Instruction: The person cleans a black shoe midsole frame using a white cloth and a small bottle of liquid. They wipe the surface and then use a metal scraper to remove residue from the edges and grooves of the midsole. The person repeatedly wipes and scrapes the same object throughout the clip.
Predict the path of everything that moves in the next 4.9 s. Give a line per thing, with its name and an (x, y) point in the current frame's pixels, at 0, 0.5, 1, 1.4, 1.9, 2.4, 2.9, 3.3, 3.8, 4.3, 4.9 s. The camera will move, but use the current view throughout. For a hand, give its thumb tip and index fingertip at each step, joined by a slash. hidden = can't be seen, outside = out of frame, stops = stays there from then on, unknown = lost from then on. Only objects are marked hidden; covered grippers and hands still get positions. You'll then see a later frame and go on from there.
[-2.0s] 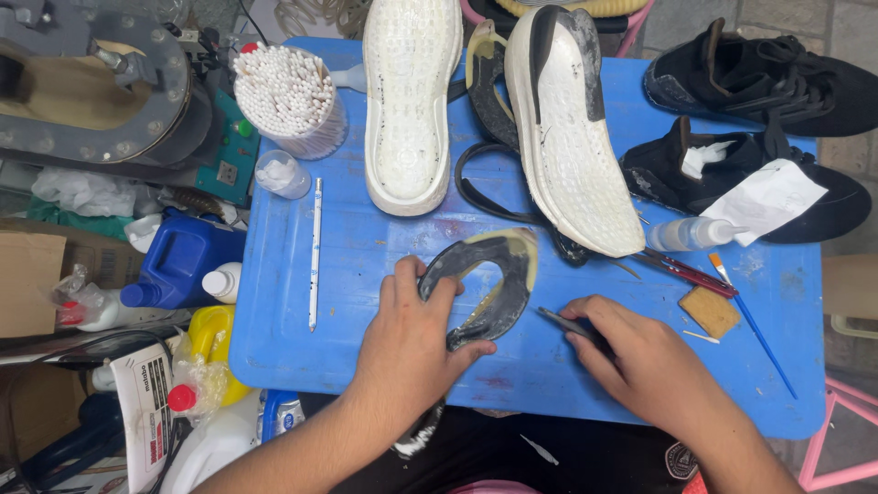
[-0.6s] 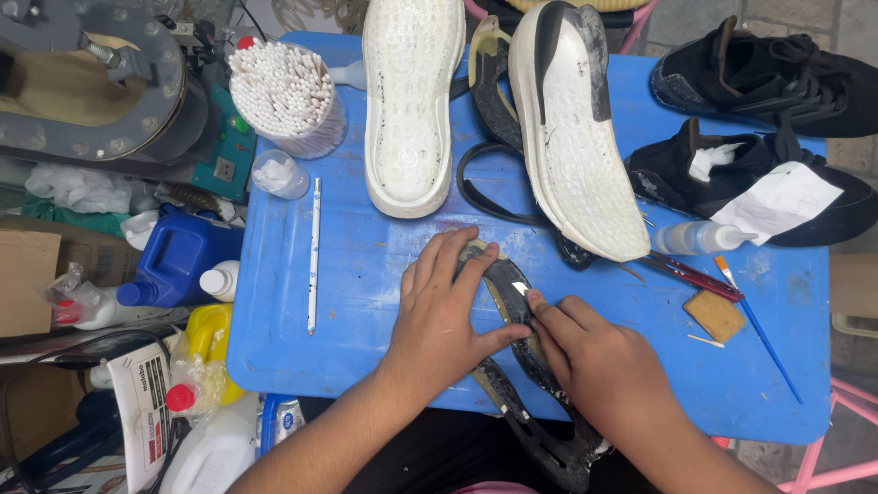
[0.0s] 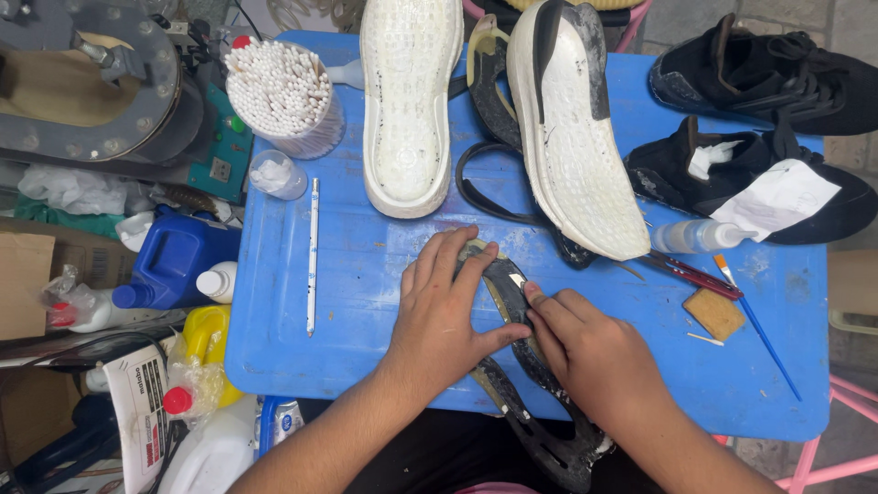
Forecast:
black shoe sole frame: (531, 358) (526, 358) (529, 359) (529, 361) (528, 359) (527, 357) (537, 348) (532, 344) (552, 342) stops
metal utility knife scraper: (532, 299) (526, 295) (528, 297) (522, 294) (522, 298) (534, 295) (544, 316) (530, 310) (541, 306) (528, 306) (541, 298)
left hand: (526, 336)/(490, 248) (525, 336)/(487, 247) (526, 337)/(474, 239) (527, 338)/(473, 241) (522, 336)/(465, 238) (527, 334)/(469, 239) (493, 302)/(473, 251) (488, 301)/(480, 257) (495, 318)/(468, 289) (493, 323)/(473, 287) (489, 322)/(475, 283)
right hand: (534, 329)/(528, 292) (528, 320)/(523, 286) (527, 313)/(520, 283) (522, 315)/(516, 284) (522, 314)/(515, 283) (522, 302)/(520, 278) (550, 341)/(536, 304) (543, 341)/(527, 298) (550, 334)/(533, 293) (537, 333)/(524, 296) (557, 321)/(540, 294)

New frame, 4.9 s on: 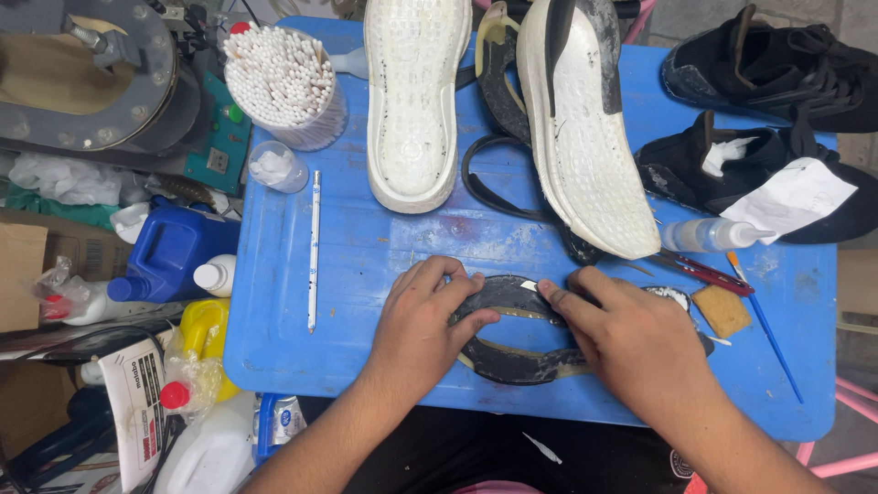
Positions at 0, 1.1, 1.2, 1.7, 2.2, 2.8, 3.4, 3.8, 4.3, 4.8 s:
black shoe sole frame: (560, 336) (539, 341) (538, 342) (542, 344) (541, 347) stops
metal utility knife scraper: (549, 296) (526, 286) (526, 287) (532, 293) (530, 292) (520, 287) (518, 288) (522, 290) (510, 284) (517, 287)
left hand: (495, 321)/(481, 280) (480, 302)/(469, 281) (479, 301)/(469, 282) (478, 303)/(468, 284) (479, 305)/(459, 278) (478, 304)/(458, 282) (479, 306)/(456, 282) (478, 305)/(452, 291) stops
right hand: (565, 320)/(547, 293) (540, 312)/(526, 282) (538, 311)/(526, 283) (540, 314)/(524, 285) (536, 309)/(524, 287) (530, 306)/(514, 282) (528, 308)/(517, 288) (526, 305)/(517, 287) (517, 302)/(509, 283) (523, 304)/(510, 280)

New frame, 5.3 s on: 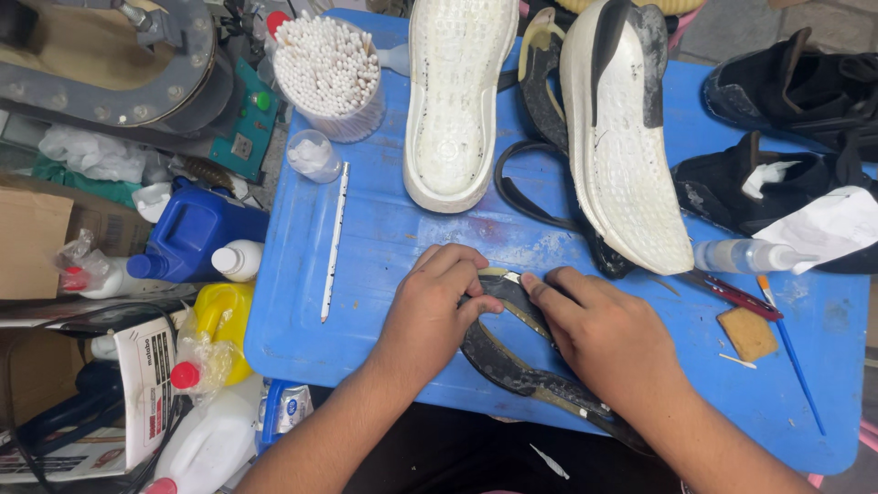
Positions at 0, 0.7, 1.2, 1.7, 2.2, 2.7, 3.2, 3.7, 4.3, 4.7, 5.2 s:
black shoe sole frame: (553, 353) (572, 357) (576, 350) (567, 345) (576, 342) (579, 340) (576, 338) (576, 340) (572, 337) stops
metal utility knife scraper: (532, 290) (575, 327) (572, 318) (565, 313) (590, 331) (592, 322) (577, 314) (576, 316) (575, 316) (567, 309) (600, 323)
left hand: (501, 306)/(478, 283) (503, 306)/(500, 281) (504, 320)/(488, 296) (506, 320)/(489, 298) (510, 321)/(488, 297) (509, 319)/(490, 294) (505, 318)/(495, 292) (506, 319)/(496, 293) (505, 317)/(495, 292) (504, 317)/(494, 293) outside
right hand: (546, 311)/(535, 286) (582, 353)/(570, 313) (578, 346)/(570, 309) (574, 345)/(566, 309) (589, 352)/(574, 305) (596, 346)/(571, 295) (583, 339)/(569, 293) (585, 338)/(569, 296) (580, 340)/(567, 296) (575, 333)/(562, 290) (594, 338)/(590, 305)

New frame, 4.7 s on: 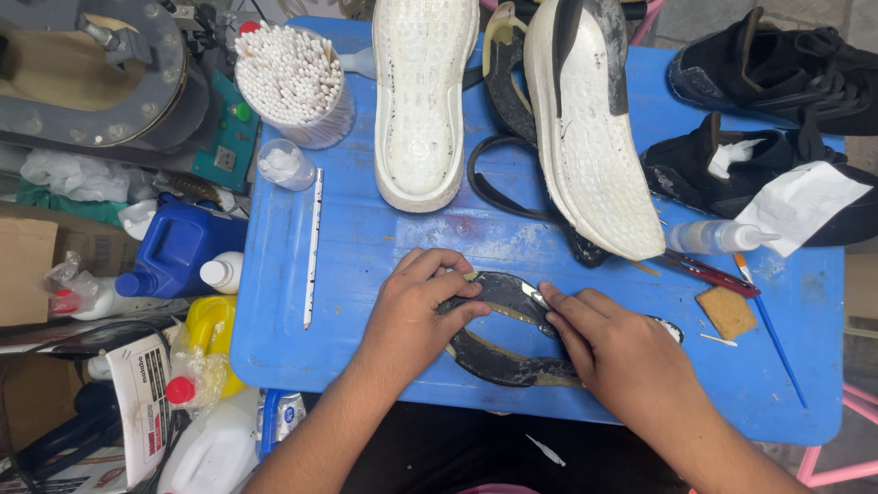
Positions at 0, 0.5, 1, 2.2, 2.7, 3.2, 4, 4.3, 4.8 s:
metal utility knife scraper: (546, 303) (578, 315) (585, 282) (544, 308) (545, 306) (535, 302) (525, 294) (518, 292) (517, 289)
left hand: (485, 315)/(474, 291) outside outside/(567, 490) (517, 357)/(520, 310) stops
right hand: (554, 326)/(541, 285) (572, 330)/(567, 298) (601, 311)/(580, 261) (569, 348)/(540, 298) (570, 350)/(541, 296) (561, 341)/(530, 290) (550, 331)/(520, 287) (542, 326)/(513, 286) (542, 322)/(507, 283)

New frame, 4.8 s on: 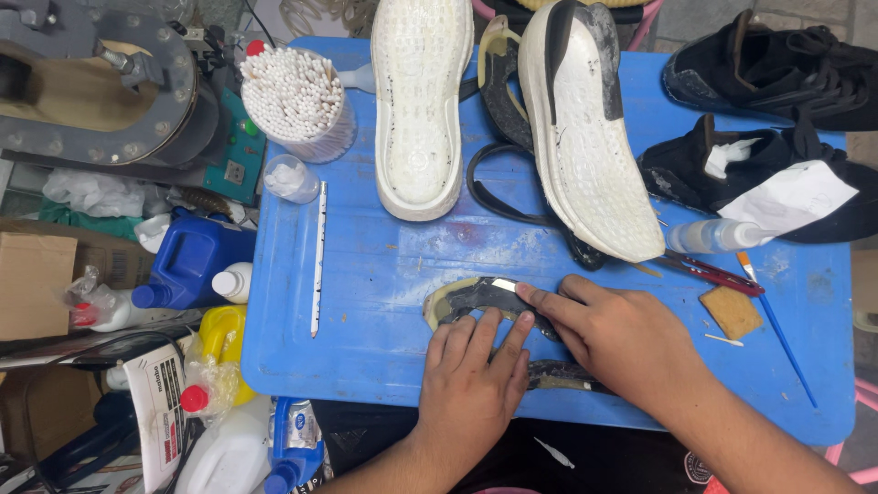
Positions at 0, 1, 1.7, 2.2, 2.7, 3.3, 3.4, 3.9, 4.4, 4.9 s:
metal utility knife scraper: (525, 294) (547, 304) (558, 310) (553, 310) (547, 311) (546, 305) (543, 304) (544, 304) (539, 297) (538, 297)
right hand: (552, 326)/(516, 288) (573, 343)/(547, 295) (575, 351)/(549, 295) (571, 352)/(542, 295) (574, 360)/(539, 297) (568, 354)/(535, 293) (568, 354)/(535, 292) (563, 350)/(531, 290) (563, 342)/(525, 285) (559, 336)/(517, 282)

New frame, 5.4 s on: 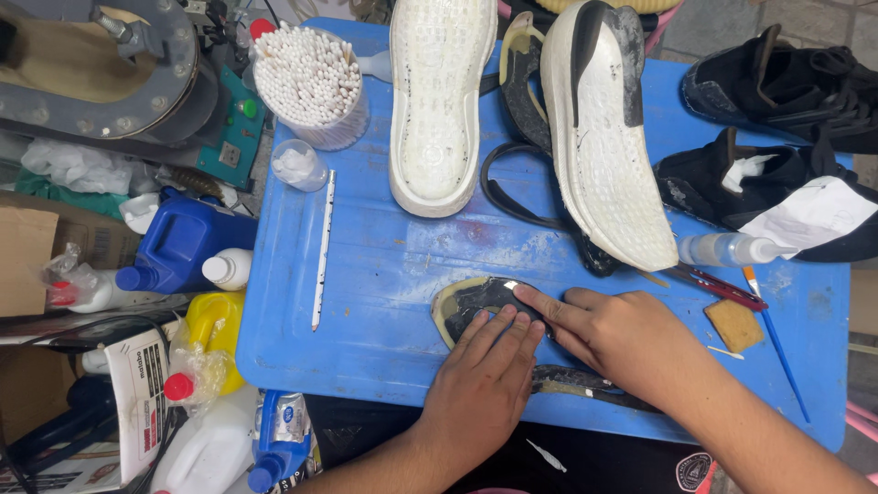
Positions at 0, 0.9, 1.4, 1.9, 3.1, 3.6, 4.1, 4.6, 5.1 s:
metal utility knife scraper: (528, 295) (531, 294) (561, 317) (551, 316) (543, 299) (525, 291) (525, 289) (580, 304) (556, 312)
left hand: (531, 372)/(536, 323) (531, 371)/(537, 324) (529, 367)/(537, 322) (530, 368)/(536, 322) (531, 371)/(536, 322) (530, 371)/(534, 321) (528, 371)/(535, 323) (488, 332)/(486, 291) (469, 292)/(447, 261)
right hand: (557, 336)/(514, 283) (556, 332)/(511, 282) (581, 356)/(551, 302) (566, 367)/(548, 302) (559, 341)/(526, 287) (556, 328)/(511, 280) (558, 326)/(508, 282) (583, 323)/(582, 297) (551, 325)/(559, 314)

